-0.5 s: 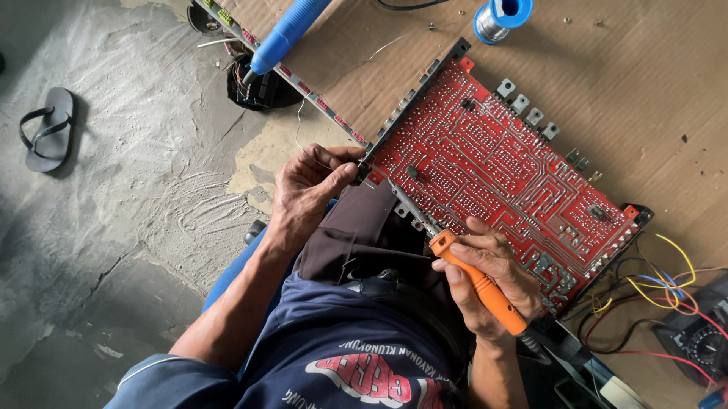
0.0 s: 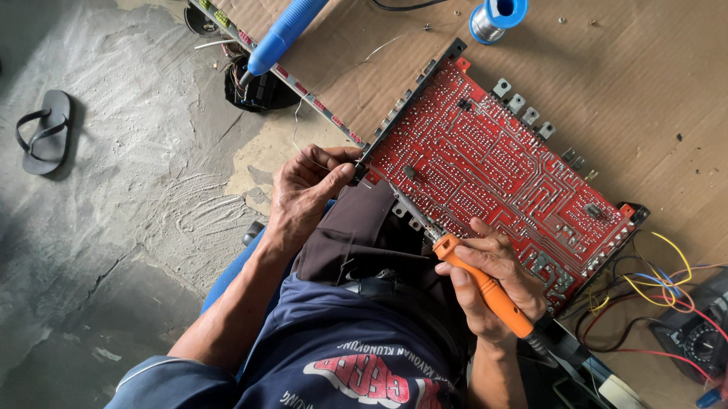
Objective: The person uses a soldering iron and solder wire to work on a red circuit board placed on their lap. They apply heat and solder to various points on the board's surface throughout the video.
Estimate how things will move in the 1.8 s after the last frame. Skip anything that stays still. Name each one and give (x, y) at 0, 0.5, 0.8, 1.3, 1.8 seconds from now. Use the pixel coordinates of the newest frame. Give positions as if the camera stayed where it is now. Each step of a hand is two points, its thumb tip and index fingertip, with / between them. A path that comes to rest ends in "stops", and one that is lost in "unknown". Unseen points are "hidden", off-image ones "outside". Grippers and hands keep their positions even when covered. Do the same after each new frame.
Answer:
red circuit board: (497, 182) (499, 185) (502, 183) (512, 196) (524, 210)
orange-handled soldering iron: (468, 269) (470, 273) (555, 282) (629, 306) (663, 365)
left hand: (350, 168)/(340, 175) (351, 169)/(340, 178) (343, 186)/(340, 187) (366, 170)/(370, 153) (362, 181)/(368, 156)
right hand: (462, 268)/(460, 259) (469, 275)/(466, 261) (522, 291)/(548, 277) (584, 292)/(633, 291) (600, 316)/(683, 362)

